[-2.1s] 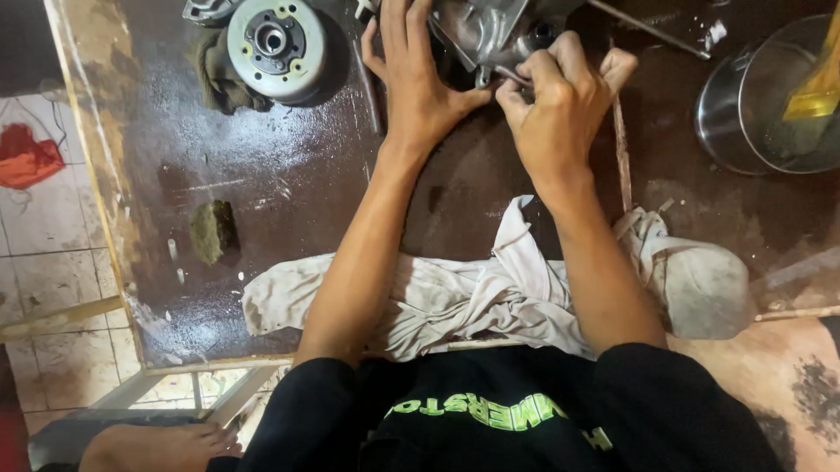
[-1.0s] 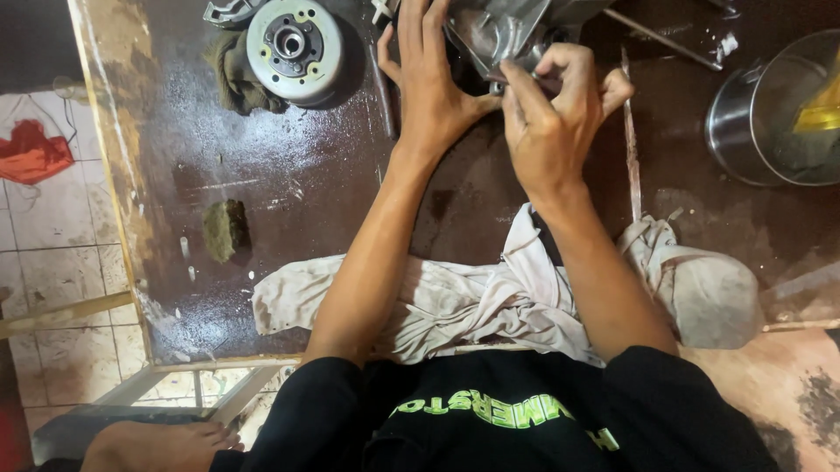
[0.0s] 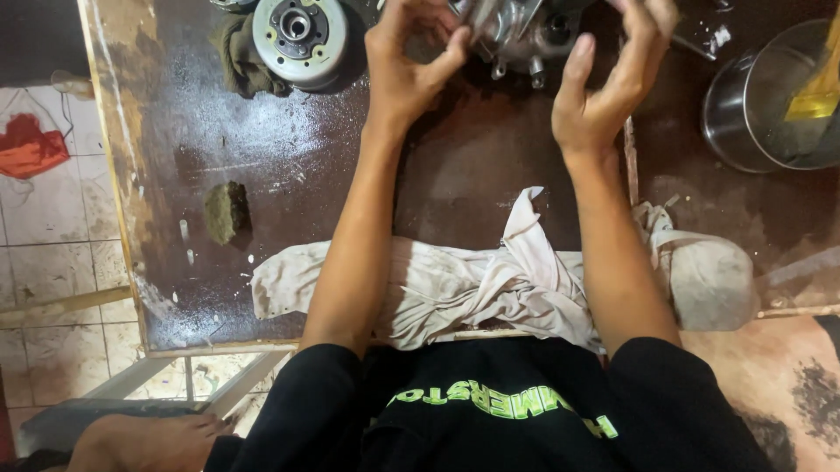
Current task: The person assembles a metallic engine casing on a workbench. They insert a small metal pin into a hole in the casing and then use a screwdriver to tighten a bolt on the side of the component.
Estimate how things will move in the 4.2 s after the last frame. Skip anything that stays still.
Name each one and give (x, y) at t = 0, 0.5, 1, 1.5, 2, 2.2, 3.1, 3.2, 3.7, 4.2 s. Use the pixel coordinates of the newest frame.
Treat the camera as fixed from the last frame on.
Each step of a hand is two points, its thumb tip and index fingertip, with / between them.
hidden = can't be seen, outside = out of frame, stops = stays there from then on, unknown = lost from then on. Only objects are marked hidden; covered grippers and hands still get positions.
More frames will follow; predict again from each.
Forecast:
silver metal engine casing: (518, 26) (517, 29) (516, 21) (510, 23) (509, 21) (508, 20) (503, 27) (505, 26) (508, 19) outside
dark brown cylindrical rod: (467, 18) (466, 41) (491, 54) (489, 67) (432, 7) (426, 1) (416, 26) hidden hidden hidden
left hand: (464, 31)/(444, 7) (470, 46)/(463, 30) (478, 52)/(475, 39) (483, 65)/(477, 52) (423, 10)/outside (419, 3)/outside (428, 5)/outside (454, 13)/outside (458, 29)/outside (453, 31)/outside
right hand: (583, 37)/outside (560, 29)/outside (567, 30)/outside (565, 30)/outside (562, 40)/(575, 0) (562, 32)/outside (564, 29)/outside (564, 27)/outside (554, 29)/outside (552, 22)/outside

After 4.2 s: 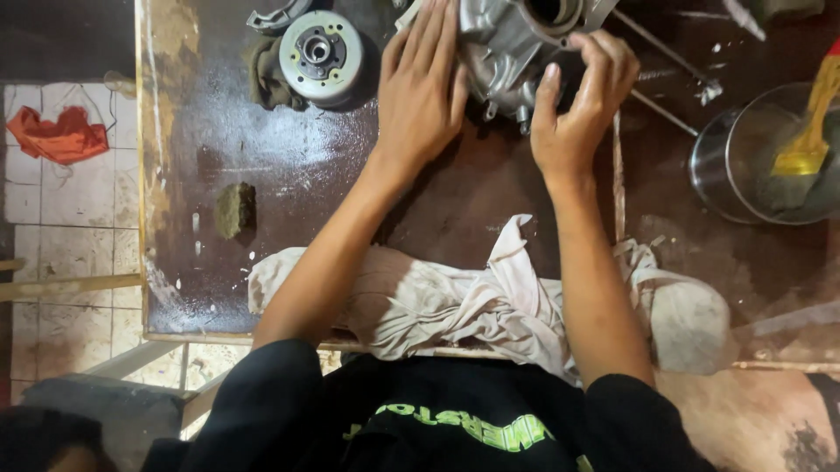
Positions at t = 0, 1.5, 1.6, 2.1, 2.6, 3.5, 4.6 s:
silver metal engine casing: (521, 39) (531, 25) (530, 29) (531, 10) (530, 15) (535, 16) (528, 30)
left hand: (461, 68)/(447, 1) (432, 84)/(461, 23) (435, 66)/(459, 4) (428, 51)/outside (443, 32)/outside (477, 55)/(504, 2) (506, 13)/outside

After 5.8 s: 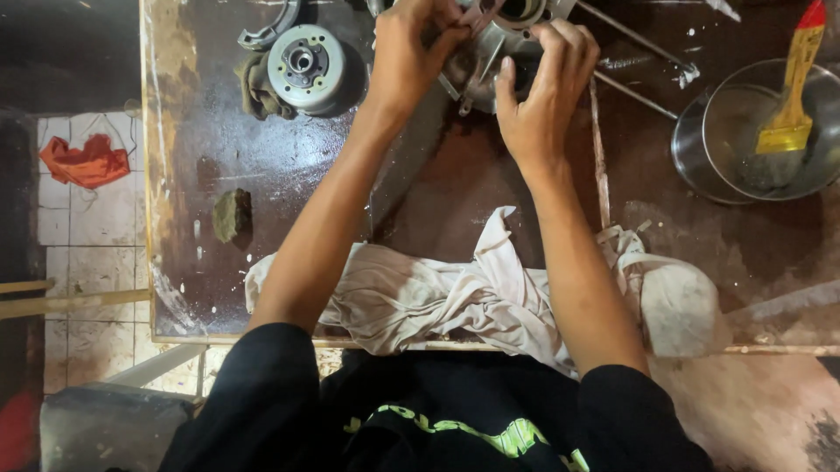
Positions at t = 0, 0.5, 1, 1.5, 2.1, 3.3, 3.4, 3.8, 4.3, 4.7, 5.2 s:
silver metal engine casing: (499, 34) (489, 23) (496, 30) (495, 29) (493, 41) (468, 51) (460, 53) (452, 39) stops
dark brown cylindrical rod: (475, 21) (481, 27) (494, 51) (480, 64) (456, 28) (586, 43) (558, 50) (504, 61) (521, 54) (522, 84) (511, 82)
left hand: (462, 30)/(450, 14) (458, 29)/(454, 14) (463, 53)/(465, 36) (455, 53)/(451, 41) (448, 32)/(435, 27) (477, 80)/(443, 54) (469, 87)/(430, 57) (459, 91)/(438, 65) (477, 105)/(437, 55) stops
right hand: (505, 64)/(533, 32) (504, 66)/(532, 31) (505, 66)/(534, 32) (502, 68)/(532, 30) (503, 67)/(532, 30) (587, 45)/(593, 27) (564, 50)/(559, 32) (504, 75)/(489, 47) (537, 69)/(530, 48) (509, 91)/(520, 61) (517, 98)/(493, 62)

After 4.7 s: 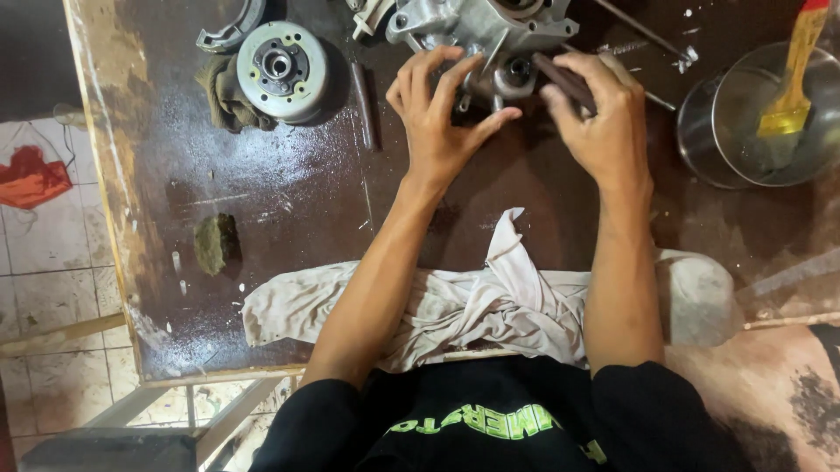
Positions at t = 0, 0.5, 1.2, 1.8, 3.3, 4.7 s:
dark brown cylindrical rod: (564, 81) (552, 79) (576, 76) (558, 111) (539, 124) (550, 120)
left hand: (516, 108)/(472, 55) (517, 109)/(472, 55) (518, 109)/(463, 60) (519, 119)/(471, 64) (462, 85)/(466, 63) (460, 73)/(455, 73)
right hand: (550, 89)/(564, 57) (555, 95)/(534, 58) (581, 81)/(570, 58) (554, 106)/(543, 76) (524, 135)/(518, 113) (532, 124)/(540, 114)

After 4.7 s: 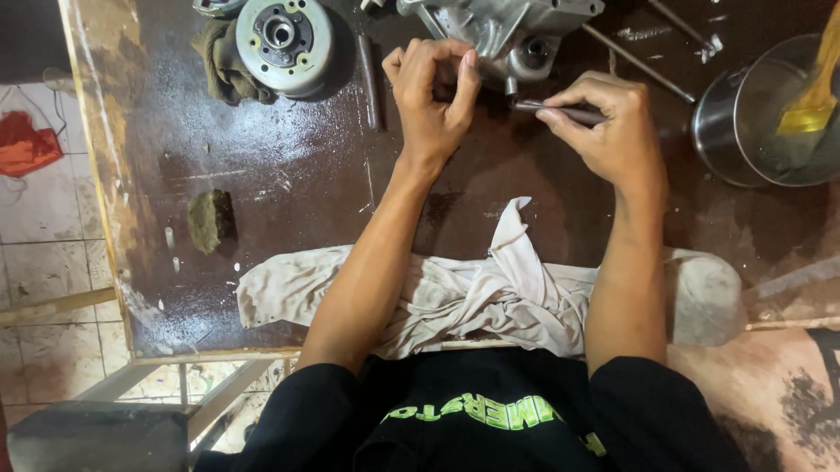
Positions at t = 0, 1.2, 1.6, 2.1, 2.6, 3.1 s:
silver metal engine casing: (504, 26) outside (507, 13) outside outside outside
dark brown cylindrical rod: (562, 110) (422, 12) (421, 12) (410, 11) outside outside
left hand: (474, 54)/(469, 54) (423, 23)/outside (419, 24)/(407, 8) (419, 17)/outside (404, 11)/outside outside
right hand: (543, 114)/(552, 104) outside outside outside outside outside

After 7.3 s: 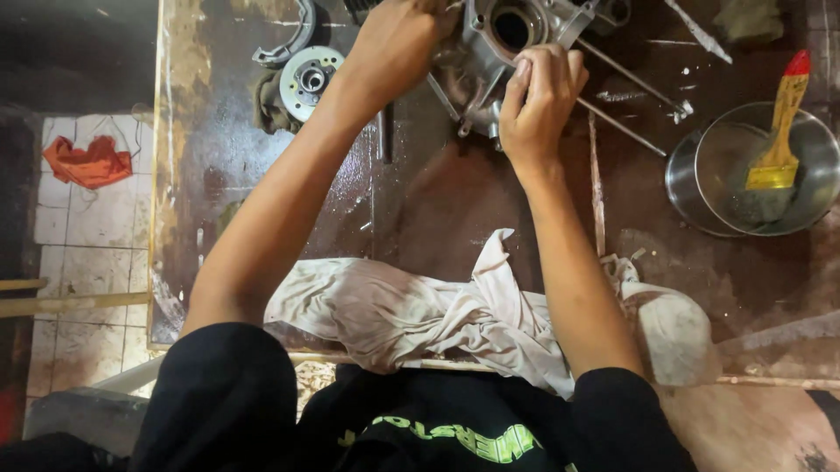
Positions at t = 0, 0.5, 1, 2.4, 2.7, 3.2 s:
silver metal engine casing: (499, 50) (497, 43) (498, 48) (497, 71) (493, 71) (489, 69)
right hand: (518, 62)/(517, 61) (517, 61)/(516, 62) (520, 63)/(519, 61) (517, 58)/(534, 82) stops

